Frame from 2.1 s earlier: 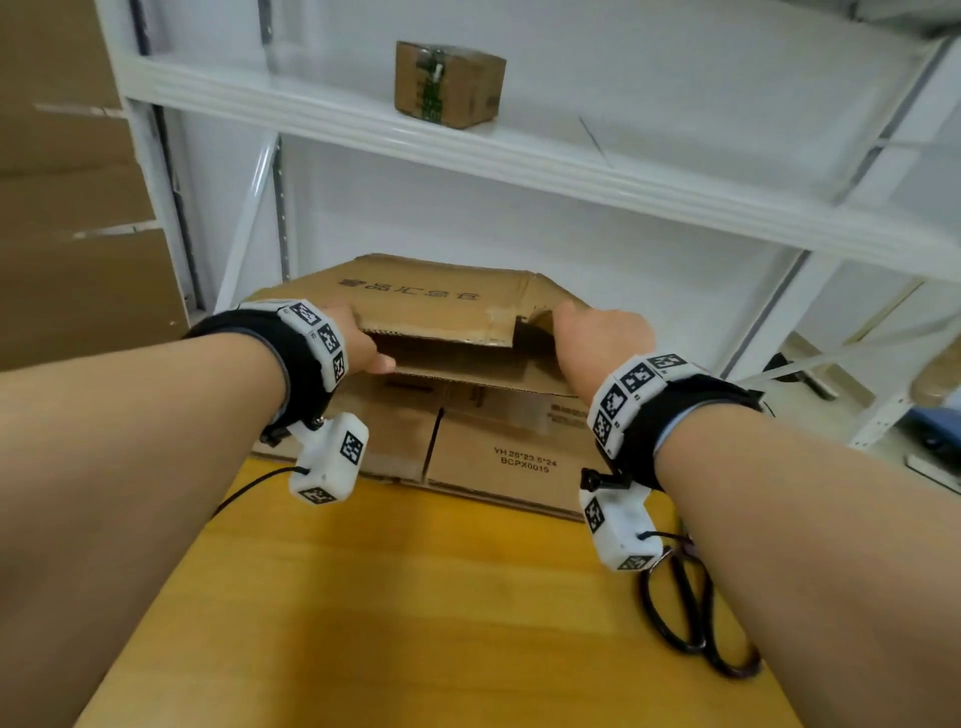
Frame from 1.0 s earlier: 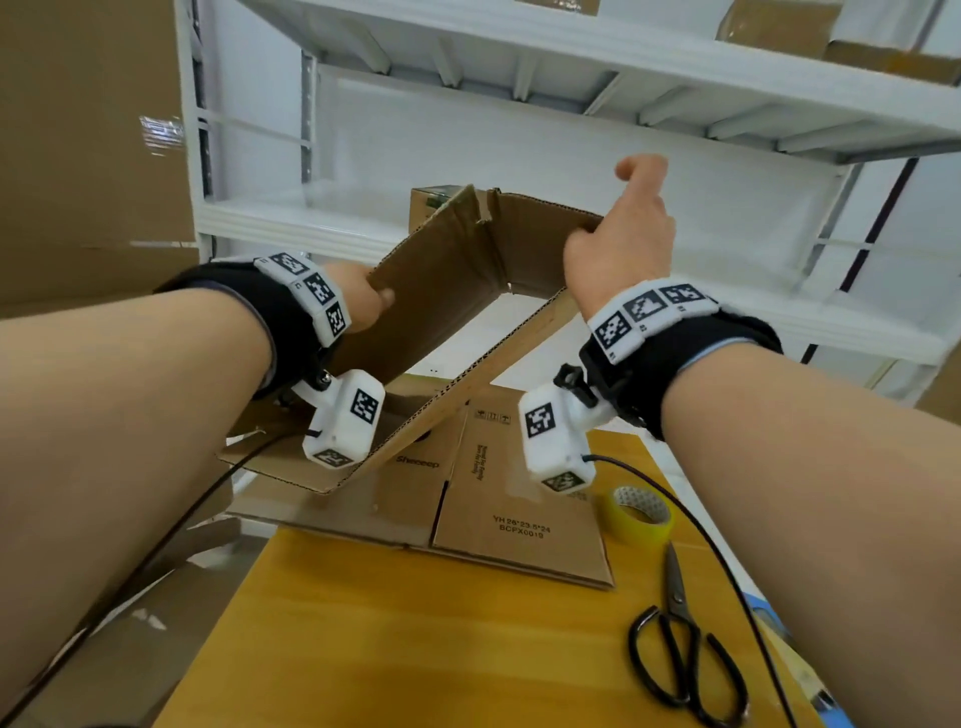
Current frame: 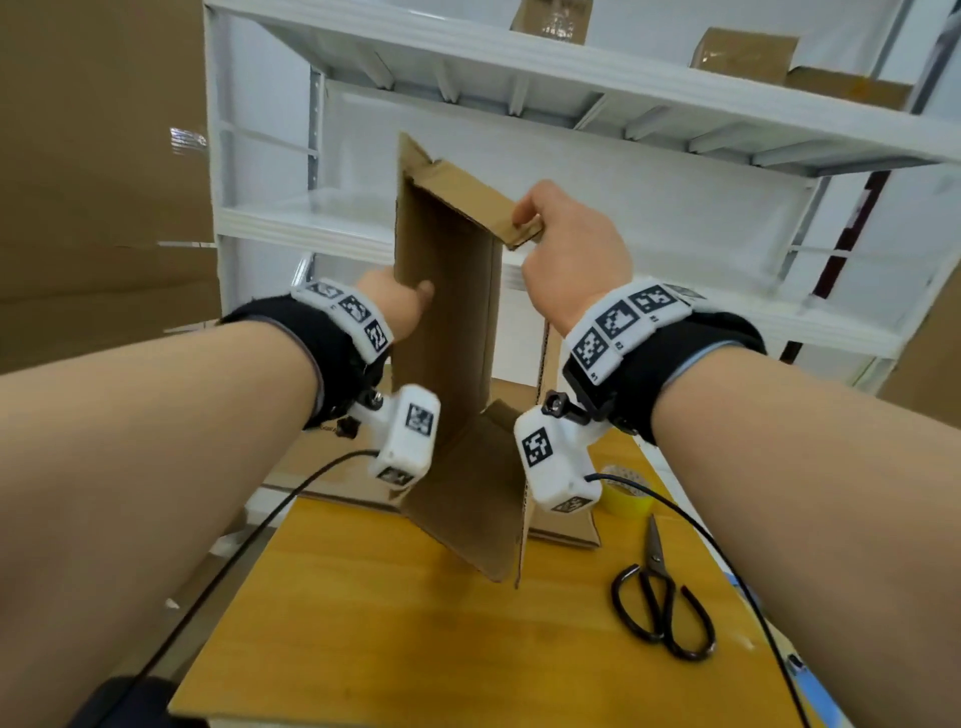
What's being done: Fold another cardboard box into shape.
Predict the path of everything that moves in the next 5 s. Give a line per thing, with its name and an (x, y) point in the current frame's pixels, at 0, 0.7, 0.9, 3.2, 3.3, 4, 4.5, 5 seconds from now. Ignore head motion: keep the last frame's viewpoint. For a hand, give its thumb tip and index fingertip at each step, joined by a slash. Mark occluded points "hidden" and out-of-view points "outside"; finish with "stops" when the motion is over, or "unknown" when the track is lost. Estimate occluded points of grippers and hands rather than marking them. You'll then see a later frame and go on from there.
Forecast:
brown cardboard box with Chinese print: (466, 368) (476, 413) (464, 411) (483, 413) (487, 413) (495, 404) (507, 399) (504, 394)
left hand: (435, 279)/(415, 294) (434, 330)/(438, 237) (408, 309)/(422, 220) unknown
right hand: (556, 245)/(519, 215) (522, 264)/(542, 252) (498, 287)/(511, 274) (528, 306)/(534, 294) (535, 302)/(537, 292) (514, 264)/(514, 272) (506, 253)/(539, 282) (505, 286)/(525, 279)

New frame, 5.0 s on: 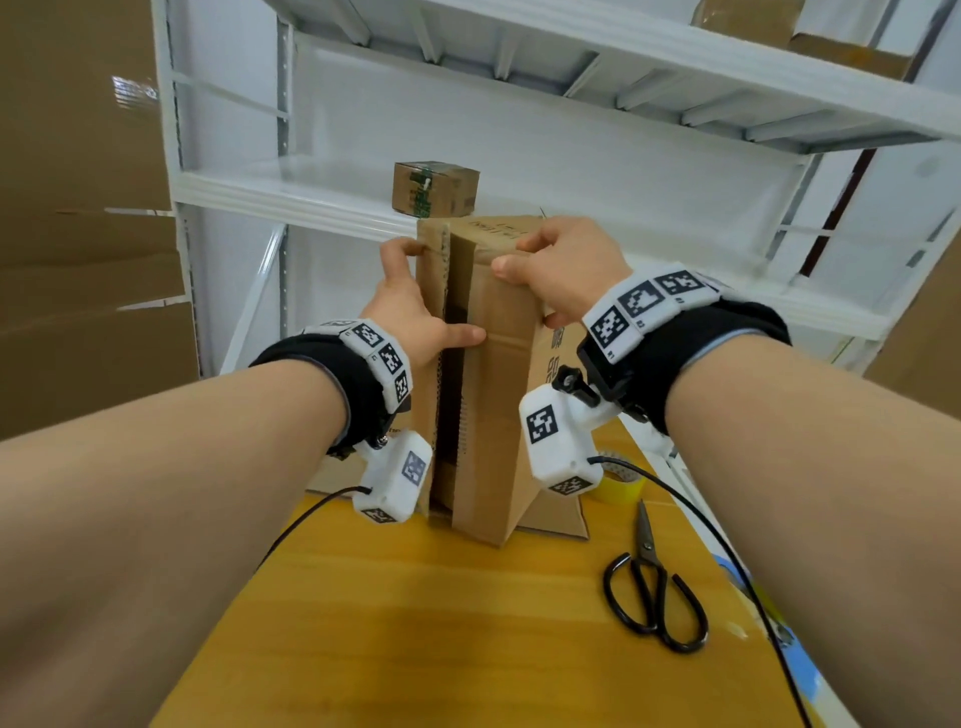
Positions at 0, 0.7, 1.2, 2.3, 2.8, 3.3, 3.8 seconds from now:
brown cardboard box with Chinese print: (493, 378) (498, 371) (496, 365) (451, 329) (498, 362) (485, 364) (464, 362)
left hand: (484, 327)/(421, 255) (540, 388)/(457, 309) (483, 369)/(443, 298) (508, 264)/(523, 148) (516, 305)/(529, 216) (504, 283)/(524, 241) (519, 300)/(501, 249)
right hand: (494, 258)/(517, 252) (492, 240)/(527, 249) (504, 230)/(525, 247) (631, 157)/(619, 222) (670, 249)/(673, 291) (630, 258)/(617, 248) (528, 238)/(524, 265)

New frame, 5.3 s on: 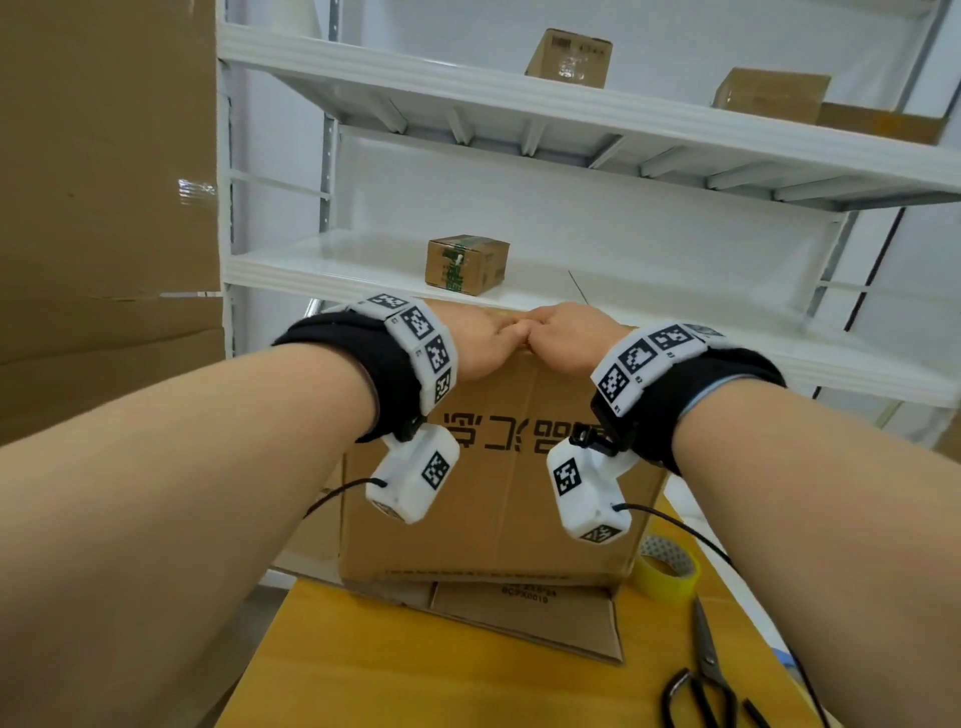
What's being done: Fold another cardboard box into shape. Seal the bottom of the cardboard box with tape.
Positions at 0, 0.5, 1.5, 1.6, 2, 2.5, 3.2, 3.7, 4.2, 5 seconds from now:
brown cardboard box with Chinese print: (495, 458) (534, 442) (532, 441) (532, 441) (521, 449) (491, 437) (491, 357) (487, 344) (514, 342) (494, 335)
yellow tape roll: (664, 569) (664, 569) (670, 525) (698, 473) (667, 234) (543, 262) (543, 276) (524, 285) (535, 300) (542, 303)
left hand: (526, 316)/(519, 320) (593, 327)/(582, 318) unknown
right hand: (533, 322)/(521, 326) (754, 374)/(729, 381) (671, 537)/(678, 527) (698, 477)/(699, 482) (657, 262)/(657, 249) (533, 267)/(541, 295) (536, 300)/(548, 297) (517, 303)/(531, 299) (525, 312)/(531, 317) (518, 320)/(533, 313)

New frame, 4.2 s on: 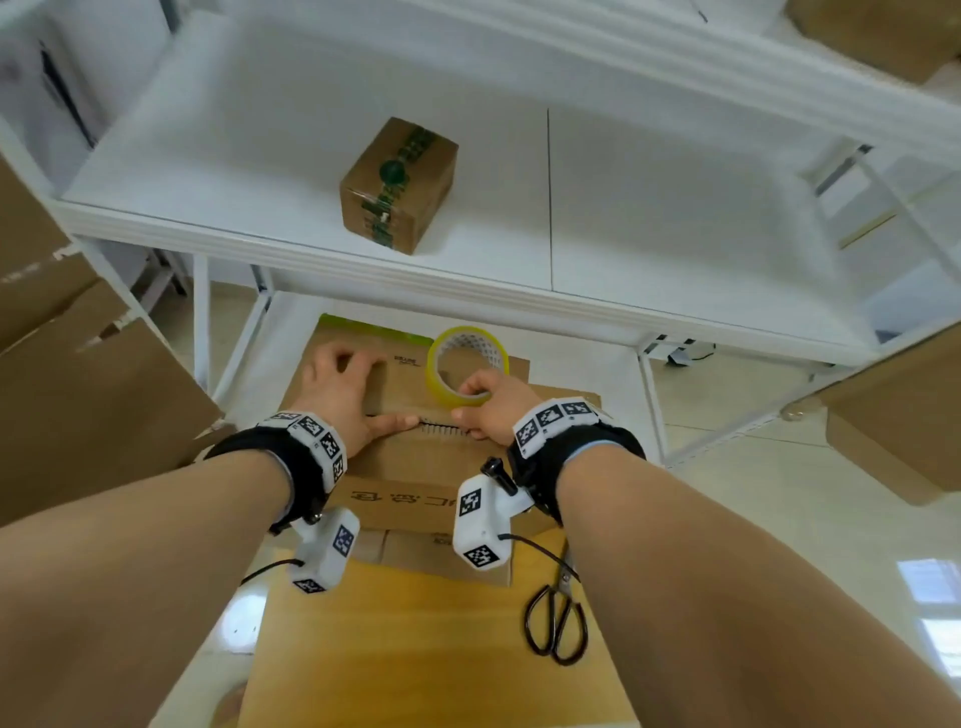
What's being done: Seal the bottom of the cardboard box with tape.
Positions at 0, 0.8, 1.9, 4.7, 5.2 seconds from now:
brown cardboard box with Chinese print: (435, 458) (390, 445) (386, 489) (408, 461) (390, 463)
yellow tape roll: (467, 366) (463, 372) (450, 397) (449, 365) (426, 353)
left hand: (416, 418)/(377, 359) (373, 435)/(328, 374) (390, 436)/(406, 411) (368, 366)/(359, 362) (396, 329)/(406, 335)
right hand: (451, 414)/(459, 400) (443, 418)/(460, 406) (433, 443)/(448, 431) (448, 380)/(447, 385) (434, 363)/(437, 363)

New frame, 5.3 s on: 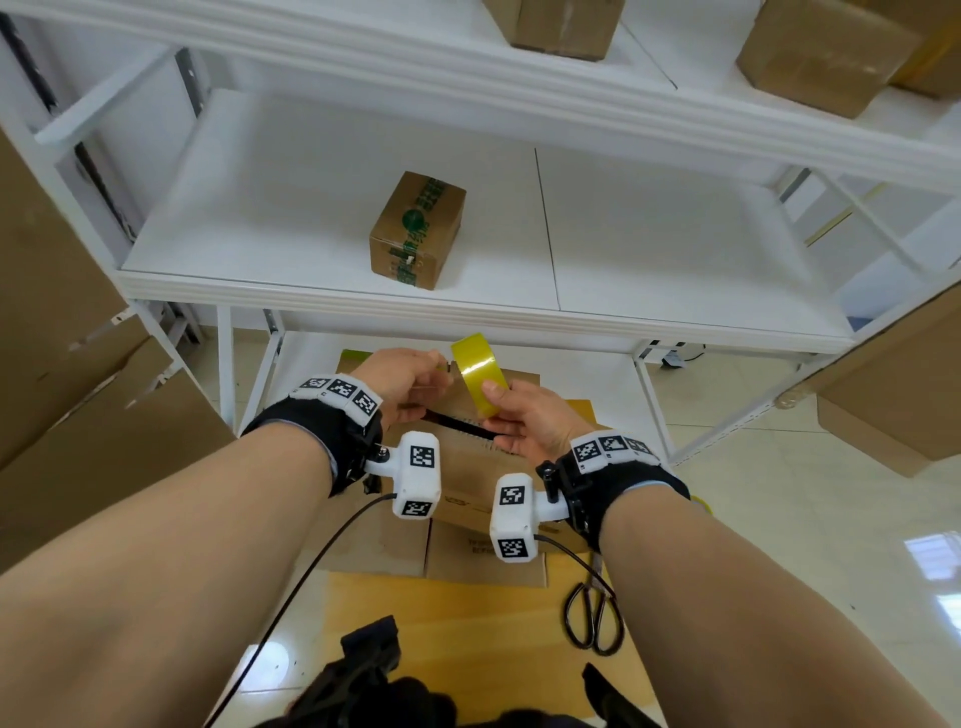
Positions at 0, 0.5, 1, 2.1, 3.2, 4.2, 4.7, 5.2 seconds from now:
yellow tape roll: (480, 374) (493, 374) (475, 391) (483, 383) (463, 369) (460, 393) stops
left hand: (439, 354)/(449, 362) (450, 374)/(460, 376) (468, 358)/(461, 384) (485, 385)/(478, 401) (457, 364)/(464, 378) (445, 362)/(467, 380) (452, 374)/(460, 387) (447, 374)/(458, 389)
right hand: (483, 381)/(481, 384) (494, 378)/(489, 392) (474, 406)/(473, 403) (483, 393)/(479, 407) (473, 377)/(473, 393) (453, 366)/(466, 390) (459, 370)/(460, 371) (456, 372)/(452, 379)

